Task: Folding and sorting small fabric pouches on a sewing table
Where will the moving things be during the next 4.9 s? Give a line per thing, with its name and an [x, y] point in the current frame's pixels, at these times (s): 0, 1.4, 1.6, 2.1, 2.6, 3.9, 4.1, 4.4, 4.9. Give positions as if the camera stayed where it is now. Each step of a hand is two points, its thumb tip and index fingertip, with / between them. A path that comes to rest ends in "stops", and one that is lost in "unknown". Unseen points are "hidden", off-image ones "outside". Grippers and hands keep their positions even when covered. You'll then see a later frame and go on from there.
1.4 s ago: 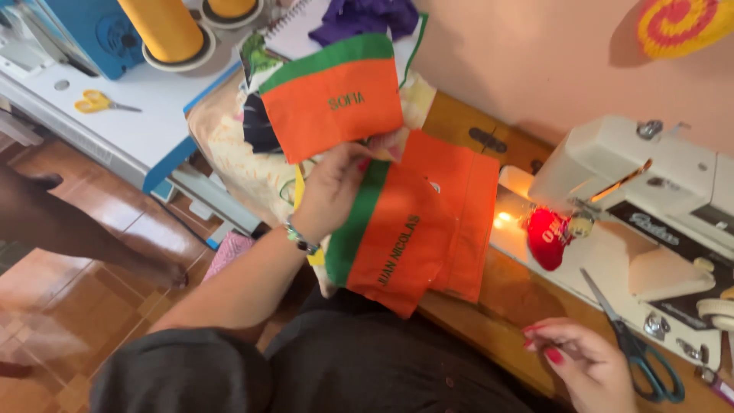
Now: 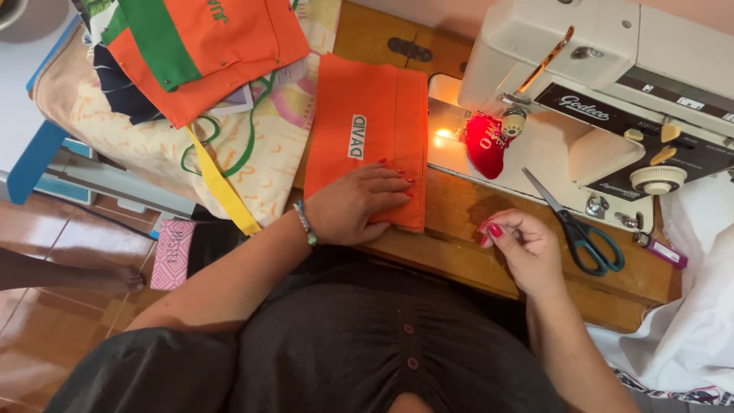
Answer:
orange and green pouch embroidered DAVID: [367, 143] [442, 220] [437, 218] [442, 215] [427, 211] [434, 199] [431, 198] [431, 201] [422, 193]
left hand: [389, 225]/[410, 199] [443, 230]/[436, 222] [428, 223]/[431, 194] [443, 221]/[468, 177] [452, 238]/[458, 215] [463, 245]/[464, 239] [461, 248]/[461, 243] [452, 241]/[454, 234] [444, 233]/[447, 225]
right hand: [493, 228]/[491, 224] [457, 250]/[485, 212] [469, 232]/[500, 212] [472, 234]/[483, 220] [470, 243]/[479, 225] [474, 252]/[476, 243] [467, 254]/[469, 247] [472, 245]/[472, 227] [501, 148]/[508, 143]

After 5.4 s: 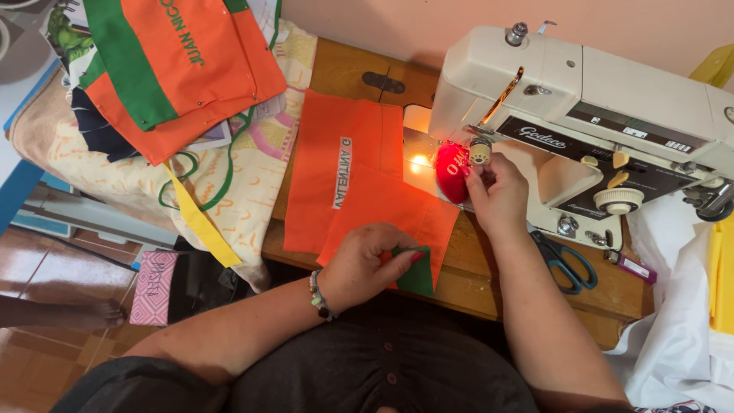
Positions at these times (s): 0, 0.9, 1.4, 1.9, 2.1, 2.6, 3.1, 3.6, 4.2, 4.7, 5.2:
orange and green pouch embroidered DAVID: [388, 227] [391, 240] [393, 235] [396, 236] [398, 236] [399, 237] [398, 234] [398, 233] [396, 234] [401, 240] [400, 240]
left hand: [417, 253]/[419, 247] [417, 247]/[423, 239] [410, 240]/[415, 235] [417, 250]/[426, 246] [417, 249]/[423, 247] [413, 249]/[428, 244] [413, 247]/[428, 241] [417, 244]/[432, 245] [410, 255]/[425, 249] [398, 252]/[405, 216] [400, 248]/[406, 230]
right hand: [471, 169]/[477, 169] [433, 239]/[439, 239] [423, 237]/[422, 230] [436, 245]/[438, 242] [434, 241]/[443, 234] [441, 239]/[445, 226] [441, 244]/[445, 227] [441, 240]/[445, 226] [441, 252]/[433, 232] [463, 251]/[466, 243] [465, 241]/[469, 236]

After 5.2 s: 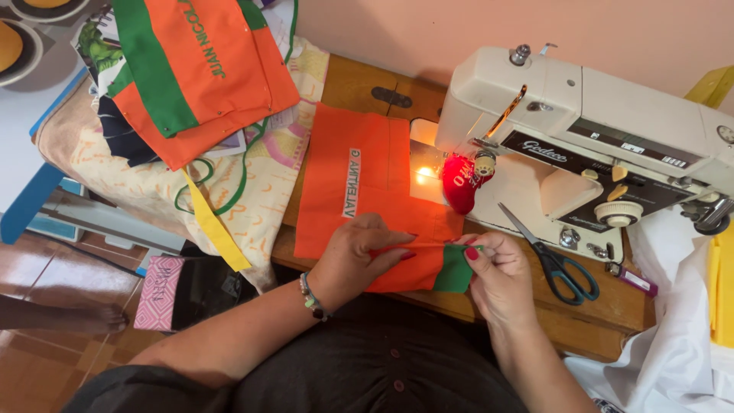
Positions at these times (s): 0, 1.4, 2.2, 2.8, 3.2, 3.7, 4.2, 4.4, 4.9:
left hand: [408, 252]/[413, 236] [397, 239]/[397, 237] [405, 244]/[407, 240] [405, 246]/[404, 252] [401, 255]/[403, 255] [403, 257]/[411, 243] [403, 258]/[416, 255] [402, 260]/[413, 260] [414, 262]/[421, 268]
right hand: [470, 248]/[474, 243] [476, 181]/[487, 177] [438, 250]/[438, 249] [431, 255]/[431, 256] [426, 260]/[424, 256] [428, 259]/[426, 257] [436, 256]/[436, 253] [438, 263]/[435, 259] [436, 261]/[435, 260]

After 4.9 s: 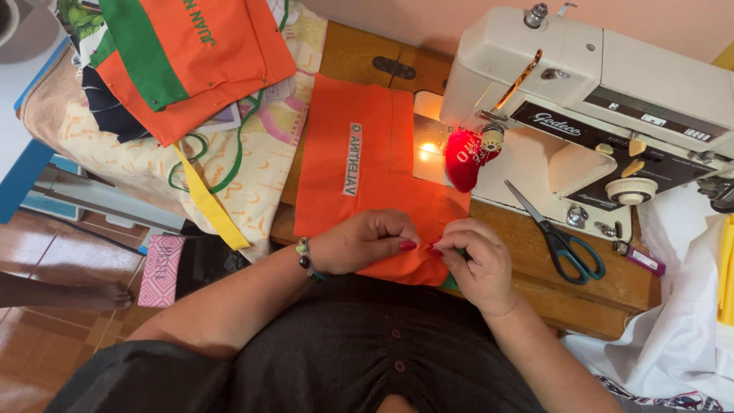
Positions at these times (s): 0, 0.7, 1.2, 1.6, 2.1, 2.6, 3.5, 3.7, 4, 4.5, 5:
left hand: [414, 244]/[421, 250] [409, 222]/[413, 220] [408, 222]/[411, 219] [409, 221]/[411, 215] [405, 221]/[410, 214] [418, 236]/[427, 223] [359, 246]/[365, 186] [374, 269]/[378, 175] [369, 265]/[372, 183] [373, 238]/[368, 181] [413, 245]/[418, 217]
right hand: [437, 243]/[435, 242] [460, 196]/[453, 185] [467, 152]/[481, 134] [476, 156]/[487, 148] [487, 153]/[495, 151] [442, 217]/[440, 217] [446, 214]/[444, 217] [444, 215]/[444, 218] [444, 218]/[443, 219] [445, 220]/[442, 216] [438, 232]/[436, 230]

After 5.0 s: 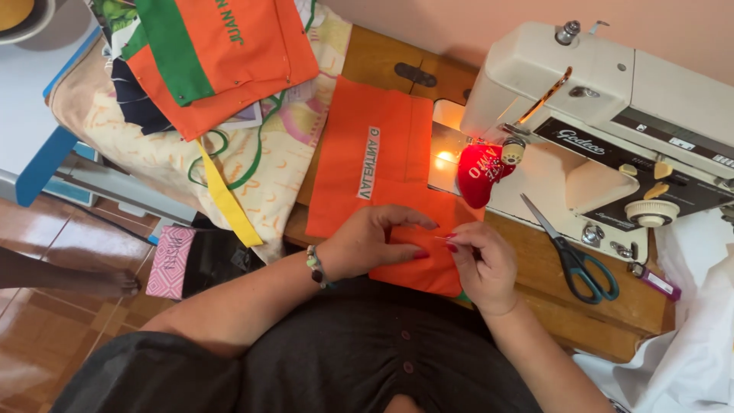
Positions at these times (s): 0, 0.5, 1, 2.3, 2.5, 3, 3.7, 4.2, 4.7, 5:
left hand: [427, 251]/[434, 223] [411, 240]/[418, 224] [406, 235]/[410, 225] [421, 266]/[429, 249] [418, 274]/[430, 259] [422, 265]/[426, 255] [422, 254]/[420, 254] [423, 249]/[425, 250] [428, 254]/[427, 257] [430, 260]/[428, 259]
right hand: [452, 239]/[450, 238] [467, 240]/[463, 236] [475, 222]/[471, 221] [453, 263]/[456, 263] [451, 266]/[456, 268] [446, 269]/[446, 262] [433, 264]/[437, 259] [435, 262]/[440, 259] [433, 265]/[443, 259] [431, 269]/[443, 262]

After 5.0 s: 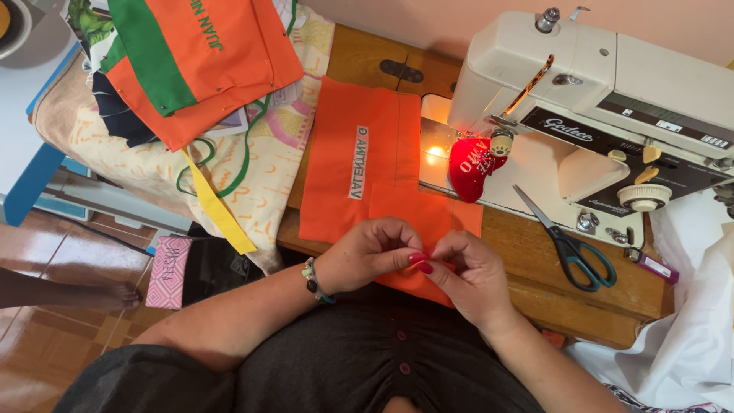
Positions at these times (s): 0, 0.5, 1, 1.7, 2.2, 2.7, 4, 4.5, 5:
orange and green pouch embroidered DAVID: [421, 244] [420, 247] [421, 248] [455, 248] [398, 246] [386, 238] [382, 247] [373, 250] [376, 254]
left hand: [421, 256]/[420, 256] [420, 253]/[417, 249] [422, 254]/[429, 252] [406, 244]/[411, 199] [363, 202]/[366, 179] [462, 223]/[473, 196] [442, 219]/[443, 215] [424, 231]/[427, 232] [420, 223]/[425, 224]
right hand: [423, 265]/[435, 257] [423, 262]/[436, 258] [429, 251]/[443, 245] [525, 229]/[526, 229] [503, 210]/[503, 208] [478, 212]/[478, 212] [451, 227]/[461, 213] [475, 187]/[480, 175] [477, 201]/[479, 202]

